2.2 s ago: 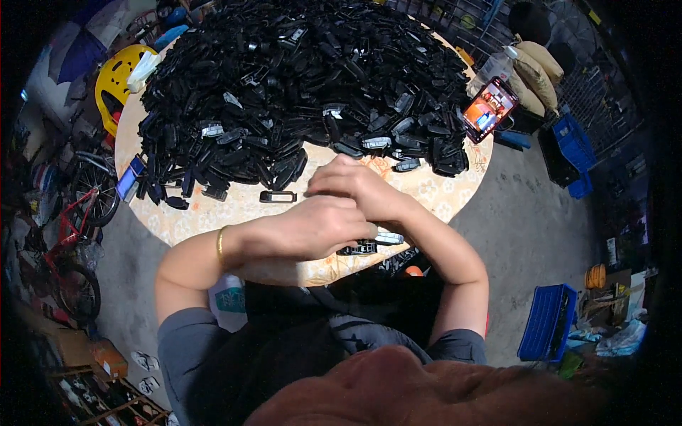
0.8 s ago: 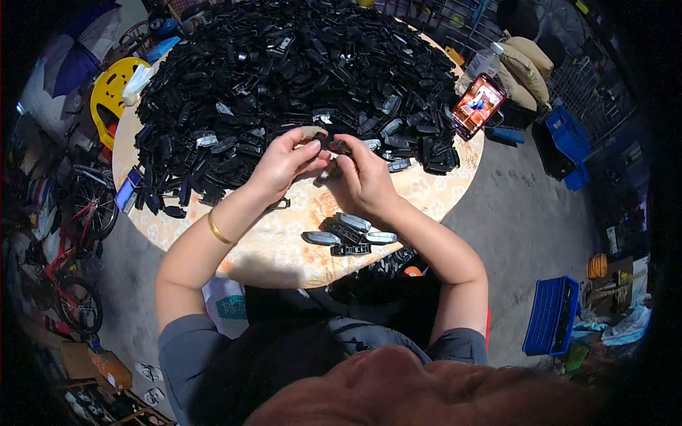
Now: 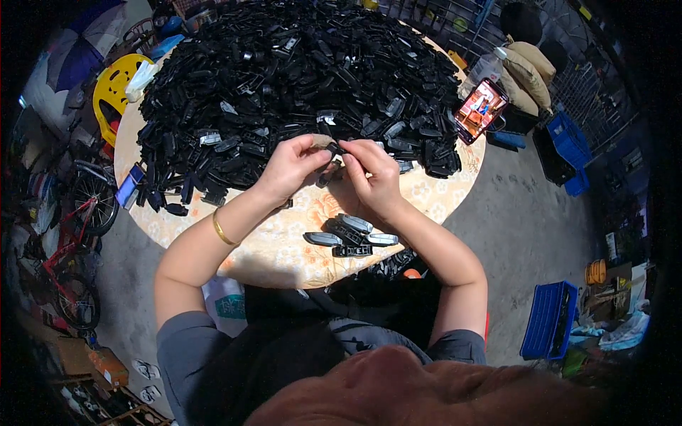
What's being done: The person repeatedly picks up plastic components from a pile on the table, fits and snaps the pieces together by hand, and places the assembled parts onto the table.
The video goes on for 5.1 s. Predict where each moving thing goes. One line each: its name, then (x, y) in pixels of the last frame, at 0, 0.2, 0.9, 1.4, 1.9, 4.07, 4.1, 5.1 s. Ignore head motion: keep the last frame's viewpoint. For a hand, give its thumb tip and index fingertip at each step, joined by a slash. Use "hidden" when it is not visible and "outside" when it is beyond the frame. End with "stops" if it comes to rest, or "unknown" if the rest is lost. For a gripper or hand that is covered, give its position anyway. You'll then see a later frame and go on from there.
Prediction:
black plastic key fob shell: (331, 149) (330, 155) (336, 161) (332, 192) (307, 210) stops
black plastic key fob shell: hidden hidden hidden hidden (292, 156) (325, 159) (325, 160) (334, 161)
left hand: (328, 154)/(334, 147) (328, 157)/(335, 150) (327, 157)/(338, 145) (334, 201)/(342, 180) (287, 190)/(281, 175) (323, 159)/(328, 154) (323, 162)/(329, 157) (324, 156)/(336, 141)
right hand: (346, 156)/(344, 143) (344, 161)/(338, 148) (339, 167)/(326, 171) (340, 186)/(323, 169) (335, 172)/(331, 145) (342, 175)/(332, 155) (343, 177)/(332, 157) (338, 174)/(331, 175)

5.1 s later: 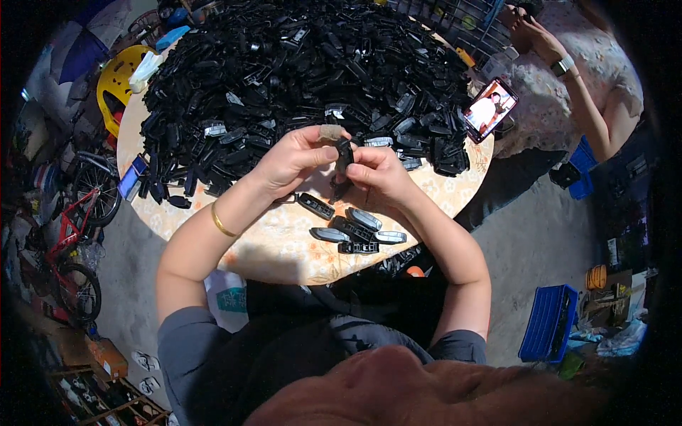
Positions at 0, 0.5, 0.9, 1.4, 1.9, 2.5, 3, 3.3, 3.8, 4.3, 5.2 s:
black plastic key fob shell: (343, 155) (340, 185) (337, 207) stops
black plastic key fob shell: hidden (288, 165) (300, 164) (330, 151) (346, 155) (341, 143) (333, 144) (332, 146) (343, 148) (349, 171) (350, 227)
black plastic trim frame: hidden hidden (335, 170) (357, 155) (353, 152) (347, 146) (348, 147) (349, 147) (350, 148) hidden hidden
black plastic trim frame: hidden hidden hidden hidden hidden hidden hidden hidden hidden (374, 145) (350, 147)
left hand: (333, 150)/(346, 135) (348, 233)/(367, 209) (295, 175)/(289, 161) (326, 158)/(330, 141) (347, 166)/(351, 146) (337, 147)/(344, 134) (334, 152)/(337, 141) (335, 149)/(341, 141) (331, 142)/(343, 132) (347, 178)/(357, 165) (335, 152)/(336, 140)
right hand: (346, 169)/(339, 170) (348, 185)/(334, 168) (347, 173)/(343, 163) (358, 158)/(360, 147) (360, 156)/(357, 140) (355, 162)/(350, 133) (354, 167)/(345, 141) (347, 170)/(340, 140) (357, 158)/(336, 158) (381, 149)/(370, 144) (348, 156)/(345, 136)

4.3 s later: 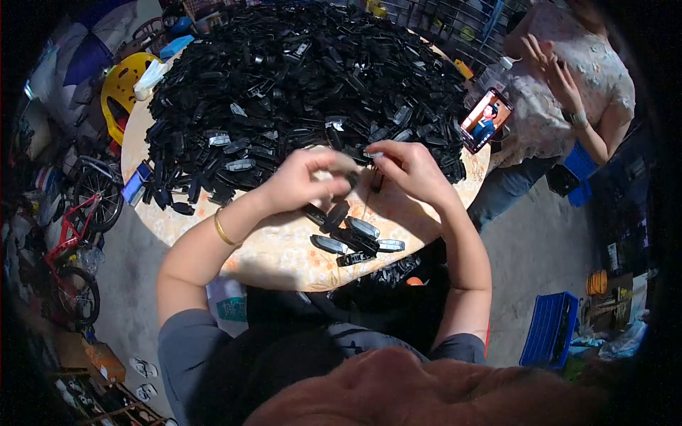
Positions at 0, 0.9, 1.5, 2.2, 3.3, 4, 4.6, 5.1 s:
black plastic key fob shell: (347, 180) (346, 237) stops
black plastic key fob shell: hidden (331, 153) (342, 155) (328, 164) (358, 190) (351, 255) stops
black plastic key fob shell: hidden hidden hidden hidden hidden (347, 176) (295, 113) (318, 126)
black plastic trim frame: (372, 155) (349, 157) (349, 155) hidden hidden hidden hidden hidden
left hand: (346, 187)/(356, 175) (335, 162)/(335, 150) (337, 157)/(345, 146) (334, 164)/(338, 162) (349, 199)/(358, 188) (346, 192)/(349, 174) (284, 104)/(294, 102) (311, 126)/(316, 118)
right hand: (378, 159)/(368, 154) (348, 166)/(344, 147) (354, 166)/(352, 144) (348, 178)/(340, 159) (368, 146)/(363, 143) (362, 174)/(349, 151) (335, 150)/(341, 145) (331, 132)/(332, 119)

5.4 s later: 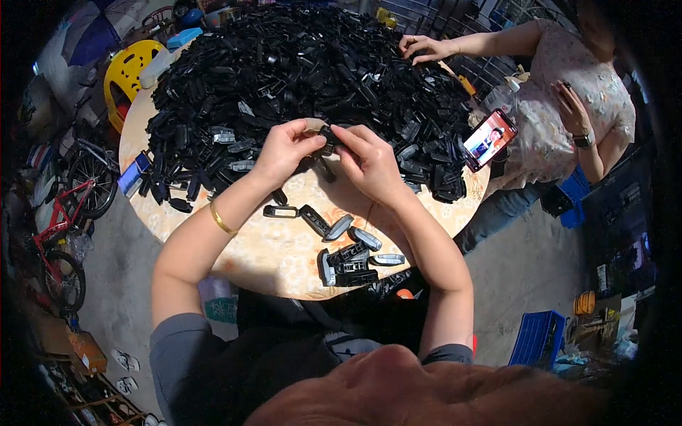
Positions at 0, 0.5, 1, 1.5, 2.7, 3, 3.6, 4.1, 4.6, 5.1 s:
black plastic key fob shell: (326, 137) (324, 136) (331, 139) hidden (325, 206) stops
black plastic key fob shell: hidden hidden hidden hidden (335, 139) (332, 139) (326, 134) (329, 140) (326, 151) (332, 138)
black plastic trim frame: hidden hidden hidden hidden (356, 132) (354, 129) (340, 136) (334, 139) (330, 151) (335, 138)
left hand: (323, 139)/(327, 128) (324, 138)/(330, 129) (322, 133)/(335, 123) (355, 242)/(367, 225) (320, 153)/(325, 146) (319, 157)/(325, 147) (320, 131)/(328, 129) (323, 138)/(330, 130) (322, 142)/(329, 138) (319, 129)/(328, 121)
right hand: (341, 150)/(336, 128) (335, 149)/(328, 130) (337, 146)/(321, 155) (322, 178)/(323, 153) (353, 132)/(349, 119) (349, 136)/(352, 119) (339, 143)/(341, 130) (343, 142)/(336, 127) (337, 152)/(331, 136) (338, 141)/(335, 123)

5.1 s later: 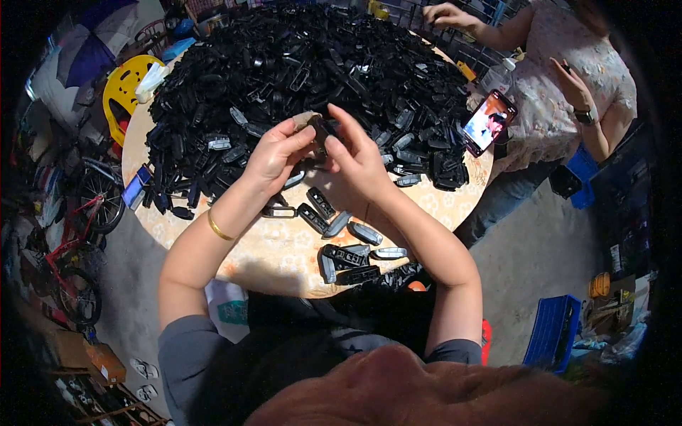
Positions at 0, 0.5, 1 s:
black plastic key fob shell: (320, 134) (322, 142) (344, 242)
left hand: (308, 127)/(317, 118) (315, 140)/(328, 129) (336, 190)/(338, 182)
right hand: (328, 137)/(323, 119) (328, 149)/(313, 155) (331, 176)/(326, 160)

